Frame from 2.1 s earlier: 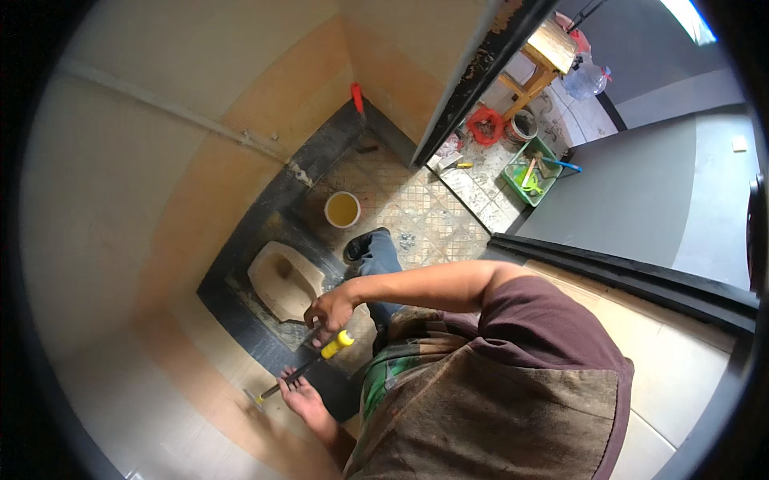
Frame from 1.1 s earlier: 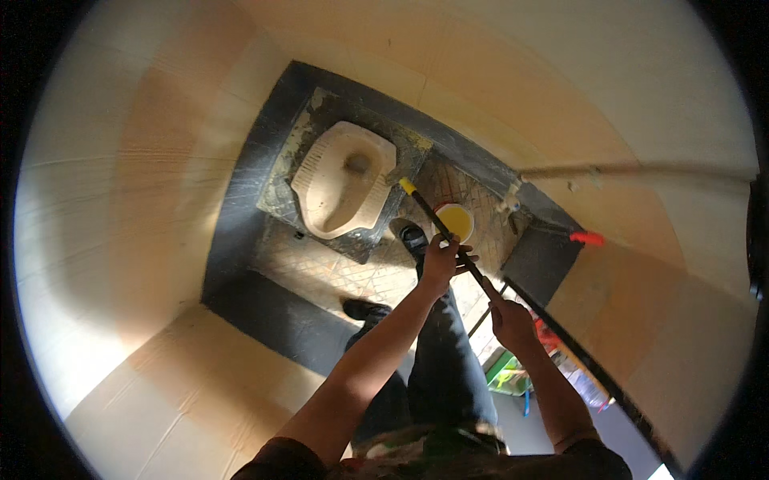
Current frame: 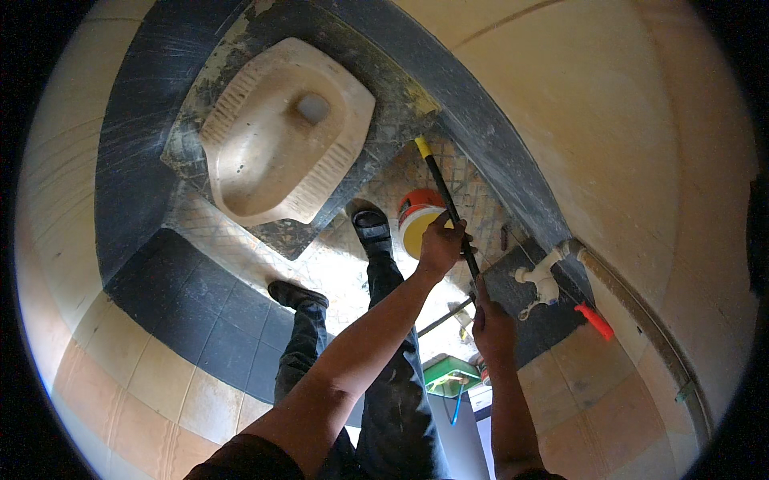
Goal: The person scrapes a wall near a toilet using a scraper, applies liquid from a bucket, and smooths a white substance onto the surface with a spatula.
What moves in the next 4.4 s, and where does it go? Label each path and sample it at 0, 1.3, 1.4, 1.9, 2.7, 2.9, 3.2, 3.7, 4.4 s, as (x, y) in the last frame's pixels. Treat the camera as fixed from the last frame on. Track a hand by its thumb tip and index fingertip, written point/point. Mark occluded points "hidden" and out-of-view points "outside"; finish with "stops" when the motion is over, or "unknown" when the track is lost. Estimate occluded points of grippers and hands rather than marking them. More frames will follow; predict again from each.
long black scraper with yellow grip: (458, 224) (375, 205) (373, 210) (374, 210) (399, 234) (401, 240) (400, 243) (440, 253) (446, 244)
left hand: (464, 225)/(460, 217) (381, 200)/(380, 185) (381, 202)/(380, 186) (382, 203)/(381, 191) (405, 231)/(402, 215) (407, 241)/(401, 229) (408, 248)/(404, 236) (346, 339)/(337, 323) (357, 401)/(360, 392)
right hand: (481, 312)/(482, 280) (334, 291)/(363, 262) (332, 292)/(364, 263) (340, 295)/(363, 266) (395, 324)/(408, 293) (401, 331)/(412, 301) (404, 336)/(413, 309) (454, 345)/(467, 321) (458, 290)/(462, 273)

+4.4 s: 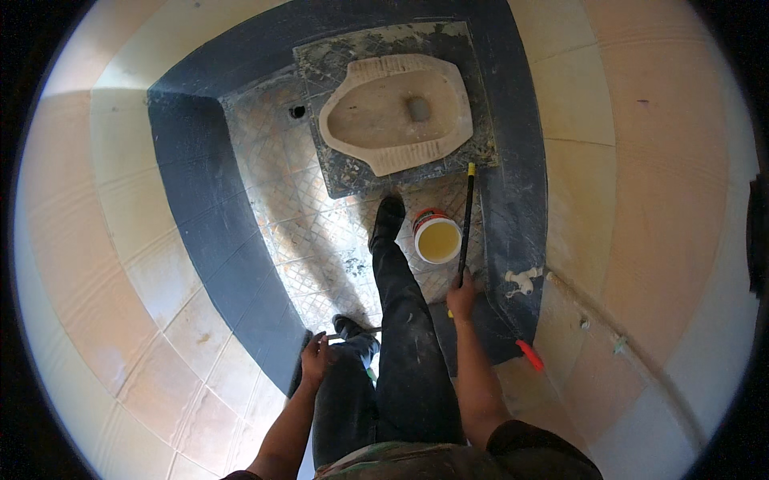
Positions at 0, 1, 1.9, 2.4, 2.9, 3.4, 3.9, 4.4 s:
long black scraper with yellow grip: (465, 238) (428, 320) (366, 275) (353, 286) (331, 298) (311, 308) (309, 295) (304, 294)
left hand: (326, 337)/(326, 334) (324, 388)/(326, 383) (325, 309)/(327, 299) (358, 286)/(347, 267) (348, 298)/(344, 281) (346, 297)/(348, 292) (346, 281)/(346, 273) (345, 291)/(346, 281)
right hand: (458, 273)/(464, 264) (425, 351)/(435, 343) (377, 311)/(380, 289) (367, 314)/(372, 295) (341, 325)/(346, 304) (327, 332)/(327, 313) (323, 318)/(325, 300) (320, 317)/(322, 298)

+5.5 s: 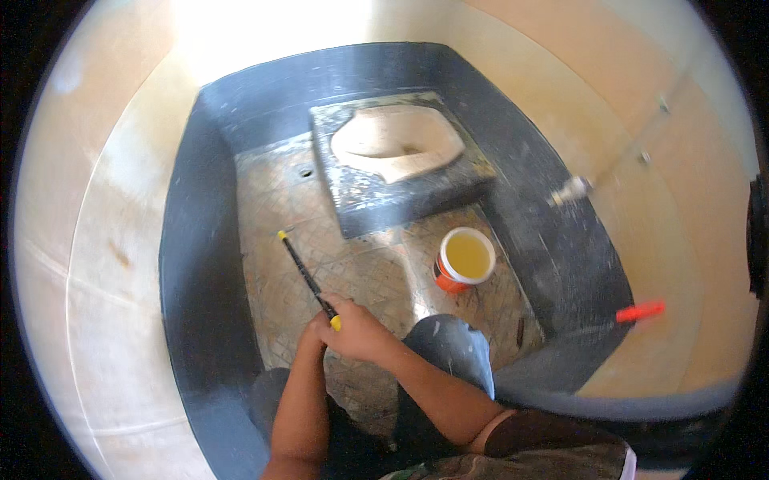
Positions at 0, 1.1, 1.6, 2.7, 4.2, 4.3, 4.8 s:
long black scraper with yellow grip: (308, 277) (309, 289) (309, 286) (316, 288) (316, 289) (315, 277) (437, 288)
left hand: (345, 316)/(348, 306) (347, 330)/(338, 303) (341, 331)/(332, 309) (342, 313)/(345, 301) (349, 319)/(349, 308) (355, 327)/(348, 307) (345, 333)/(326, 305)
right hand: (316, 325)/(325, 299) (294, 335)/(310, 310) (299, 337)/(318, 309) (323, 337)/(335, 301) (332, 331)/(337, 308) (352, 325)/(352, 305) (459, 318)/(455, 303)

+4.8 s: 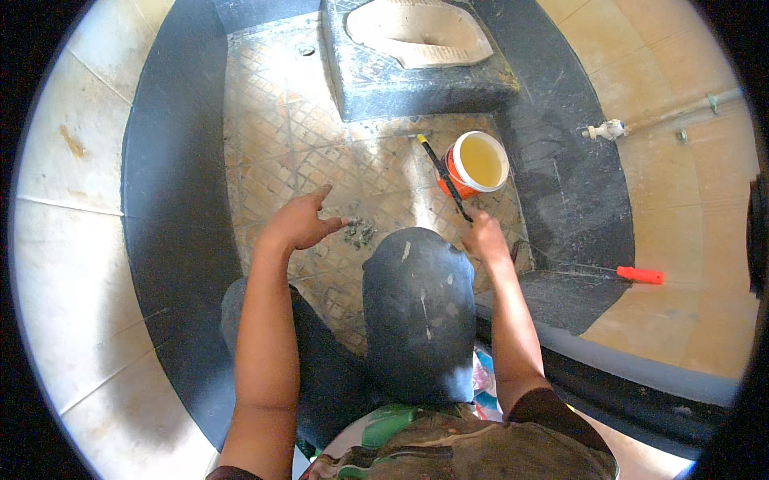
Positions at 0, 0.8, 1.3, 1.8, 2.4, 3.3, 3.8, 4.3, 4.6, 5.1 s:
long black scraper with yellow grip: (452, 188) (446, 169) (445, 178) (442, 172) (453, 177) (452, 168) (457, 165) (443, 198) (420, 203) (412, 190)
left hand: (345, 224)/(325, 189) (368, 223)/(348, 186) (369, 225)/(349, 186) (373, 228)/(356, 190) (353, 225)/(335, 192) (371, 222)/(353, 188) (366, 224)/(344, 189) (362, 226)/(345, 193) (356, 225)/(338, 191) (345, 230)/(323, 195)
right hand: (471, 226)/(468, 209) (465, 202)/(463, 187) (455, 200)/(452, 183) (460, 205)/(453, 189) (461, 201)/(455, 180) (467, 191)/(463, 173) (469, 196)/(467, 174) (449, 230)/(450, 202) (441, 245)/(438, 212) (424, 223)/(422, 193)

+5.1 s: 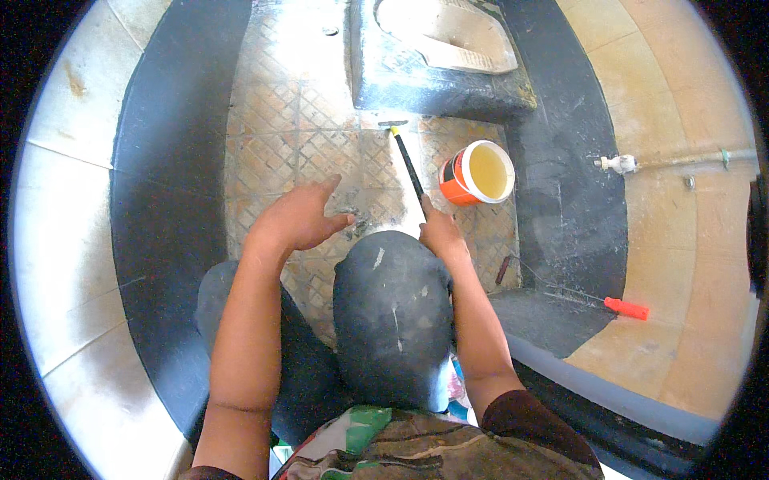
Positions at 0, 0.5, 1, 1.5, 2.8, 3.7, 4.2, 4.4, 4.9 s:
long black scraper with yellow grip: (417, 187) (416, 189) (398, 183) (423, 222) (527, 133) (552, 133) (556, 131) (548, 142) (496, 180)
right hand: (424, 223)/(427, 193) (417, 224)/(425, 194) (399, 217)/(408, 187) (431, 259)/(435, 229) (520, 151)/(529, 141) (555, 152)/(556, 151) (555, 145)/(553, 146) (549, 158)/(550, 157) (497, 212)/(494, 200)

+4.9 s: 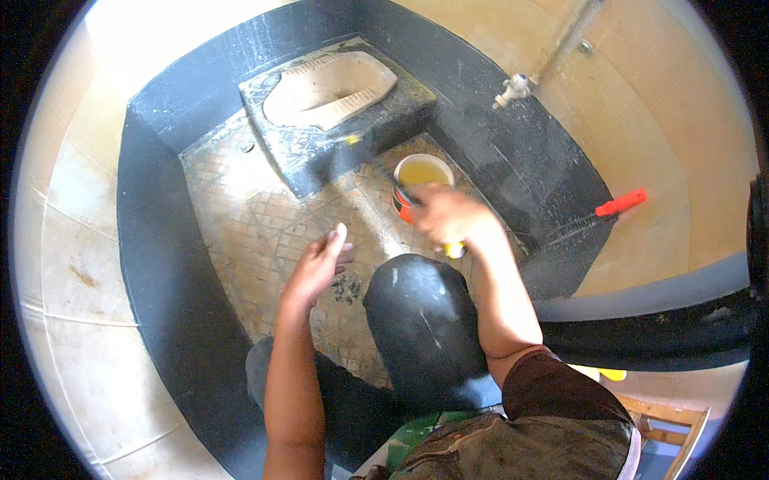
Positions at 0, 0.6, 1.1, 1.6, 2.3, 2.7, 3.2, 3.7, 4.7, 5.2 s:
long black scraper with yellow grip: (404, 192) (254, 257) (252, 264) (249, 266) (231, 287) (257, 273) (339, 330) (352, 366) (350, 377) (338, 385)
orange bucket with white rim: (422, 186) (422, 186) (420, 191) (418, 187) (421, 191) (428, 201) (413, 225) (417, 231) stops
left hand: (345, 228)/(345, 235) (260, 244)/(264, 251) (255, 248)/(256, 251) (251, 246)/(249, 254) (231, 259)/(231, 269) (263, 265)/(266, 274) (346, 324)/(356, 332) (345, 366)/(378, 366) (341, 377)/(375, 374) (323, 378)/(352, 374)
right hand: (418, 217)/(417, 207) (442, 165)/(444, 168) (443, 197)/(444, 205) (429, 212)/(430, 219) (443, 194)/(440, 201) (442, 212)/(440, 214) (427, 238)/(427, 236) (450, 255)/(450, 264) (426, 379)/(438, 372) (511, 430)/(515, 429)

